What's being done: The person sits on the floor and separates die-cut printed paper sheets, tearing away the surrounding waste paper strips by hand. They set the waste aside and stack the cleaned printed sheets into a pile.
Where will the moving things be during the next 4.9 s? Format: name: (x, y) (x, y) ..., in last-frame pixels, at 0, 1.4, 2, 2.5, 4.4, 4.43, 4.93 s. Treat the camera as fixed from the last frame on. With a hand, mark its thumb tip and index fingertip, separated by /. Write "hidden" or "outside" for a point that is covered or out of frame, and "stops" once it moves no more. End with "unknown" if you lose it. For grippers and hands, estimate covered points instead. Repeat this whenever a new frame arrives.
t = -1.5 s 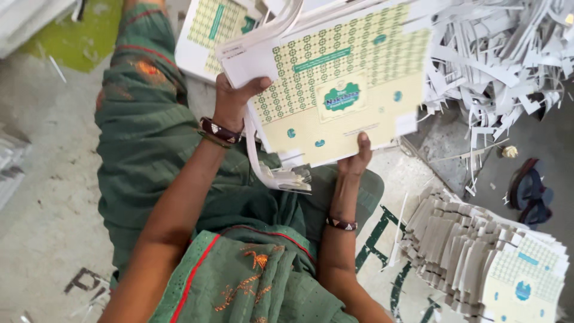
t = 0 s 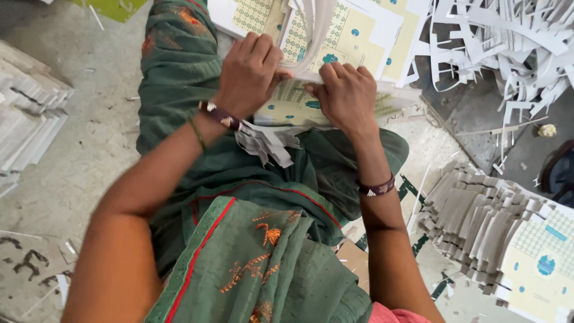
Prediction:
stack of printed die-cut carton sheets: (327, 99) (345, 144) (340, 137) (350, 139) (349, 94) (347, 90) (341, 106)
tangled bunch of white waste paper strips: (274, 135) (284, 157) (296, 135) (299, 151) (223, 120) (220, 119) (147, 77)
left hand: (296, 76)/(277, 54) (294, 146)/(286, 146) (288, 146)/(280, 137) (293, 157)/(284, 149) (198, 12)/outside (198, 12)/outside (276, 85)/(283, 73)
right hand: (306, 85)/(329, 84) (316, 167)/(320, 158) (308, 153)/(321, 145) (316, 166)/(322, 155) (372, 105)/(392, 104) (371, 100)/(391, 99) (321, 109)/(332, 81)

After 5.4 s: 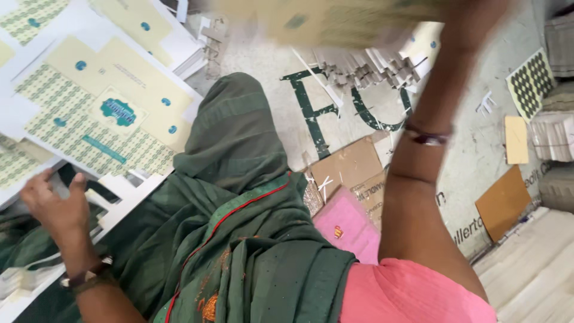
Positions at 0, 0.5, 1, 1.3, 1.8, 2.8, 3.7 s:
stack of printed die-cut carton sheets: (332, 22) (443, 8) (426, 4) (410, 1) stops
stack of printed die-cut carton sheets: (112, 108) (112, 110) (115, 106) (119, 101) (130, 95) (130, 137) (116, 105)
bunch of white waste paper borders: hidden hidden hidden (138, 31) (53, 11) (37, 173) outside
tangled bunch of white waste paper strips: (54, 260) (54, 260) (45, 276) (50, 279) (59, 279) (51, 311) (44, 307)
left hand: (77, 180)/(49, 175) (92, 158)/(90, 158) (87, 135)/(85, 130) (103, 132)/(99, 126) (113, 138)/(103, 129) (95, 181)/(55, 158) (111, 150)/(83, 139)
right hand: outside (454, 37)/(463, 42) unknown

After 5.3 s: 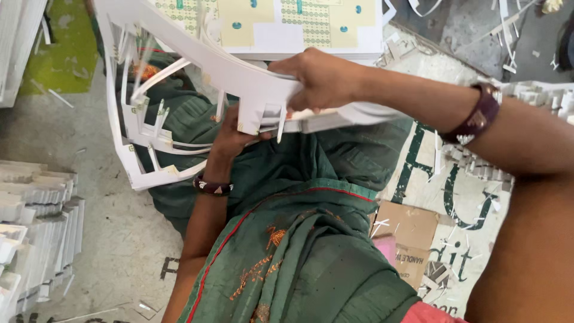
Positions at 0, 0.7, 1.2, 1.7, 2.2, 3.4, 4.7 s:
stack of printed die-cut carton sheets: (327, 117) (313, 114) (307, 85) (317, 82) (327, 77) (323, 96) (285, 56)
bunch of white waste paper borders: (229, 72) (225, 69) (207, 45) (295, 17) (303, 20) (413, 68) (489, 68)
tangled bunch of white waste paper strips: (157, 157) (157, 155) (154, 158) (157, 136) (170, 122) (215, 111) (266, 125)
left hand: (269, 136)/(267, 110) (265, 127)/(259, 103) (270, 92)/(267, 67) (260, 98)/(256, 77) (279, 90)/(262, 47) (329, 115)/(317, 101) (305, 40)/(299, 13)
right hand: (292, 106)/(270, 81) (292, 96)/(273, 77) (300, 36)/(285, 23) (339, 0)/outside (381, 43)/(398, 28) (417, 36)/(406, 52) outside/(571, 92)

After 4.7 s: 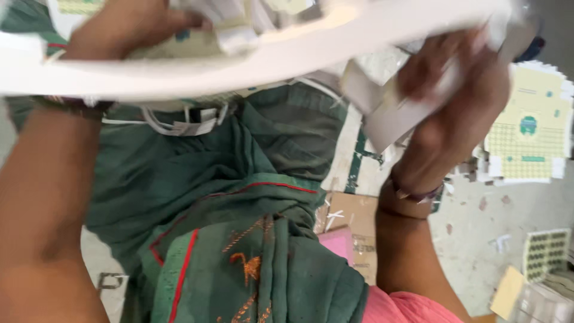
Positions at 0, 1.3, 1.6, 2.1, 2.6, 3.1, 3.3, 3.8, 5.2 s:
stack of printed die-cut carton sheets: (193, 45) (181, 86) (182, 79) (207, 53) (192, 42) (193, 45) (214, 60) (213, 64) (209, 59)
tangled bunch of white waste paper strips: (184, 121) (208, 119) (197, 114) (264, 79) (282, 67) (298, 67) (319, 84) (321, 105) (317, 97)
left hand: (210, 26)/outside (142, 93)/(134, 72) (163, 81)/(149, 55) (142, 74)/(135, 53) (248, 51)/outside (252, 48)/(259, 29) (267, 57)/(270, 35) (268, 65)/(266, 65) (277, 77)/(268, 71)
right hand: (494, 38)/(452, 59) outside (266, 60)/outside (314, 25)/(312, 12) (300, 44)/(294, 30) (310, 59)/(315, 53) (290, 109)/(300, 93) (278, 119)/(286, 124) (294, 68)/(295, 66)

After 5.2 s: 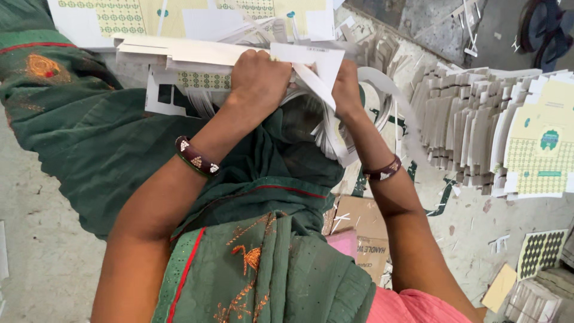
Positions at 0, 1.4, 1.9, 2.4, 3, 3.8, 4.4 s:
stack of printed die-cut carton sheets: (220, 61) (177, 62) (172, 64) (192, 74) (195, 88) (193, 91) (188, 102)
tangled bunch of white waste paper strips: (332, 103) (279, 84) (283, 82) (288, 105) (289, 147) (285, 149) (274, 164)
left hand: (290, 81)/(281, 74) (212, 27)/(194, 22) (228, 54)/(219, 42) (251, 72)/(236, 63) (229, 123)/(241, 110) (223, 121)/(233, 113) (245, 145)/(237, 134)
right hand: (309, 71)/(310, 68) (262, 60)/(275, 39) (280, 76)/(291, 64) (293, 105)/(289, 90) (285, 136)/(303, 142) (293, 137)/(306, 130) (276, 154)/(283, 153)

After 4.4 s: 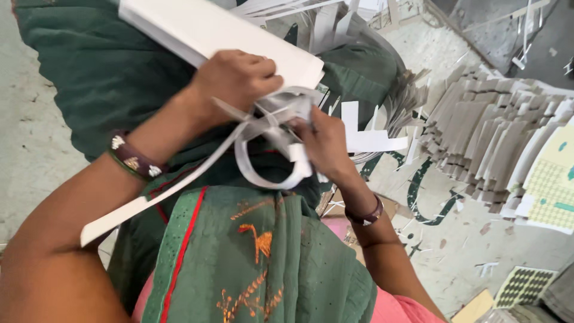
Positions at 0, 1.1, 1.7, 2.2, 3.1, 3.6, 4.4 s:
stack of printed die-cut carton sheets: (222, 40) (242, 31) outside outside outside (217, 1) (223, 13)
tangled bunch of white waste paper strips: (291, 130) (308, 101) (338, 73) (329, 68) (311, 68) (328, 58) (337, 77)
left hand: (269, 100)/(264, 87) (279, 71)/(277, 60) (296, 32)/(300, 15) outside (276, 23)/(282, 18) (273, 34)/(282, 22) (284, 55)/(297, 23)
right hand: (296, 120)/(303, 121) (333, 79)/(337, 75) outside outside (292, 31)/(310, 0) (303, 18)/outside (313, 4)/outside

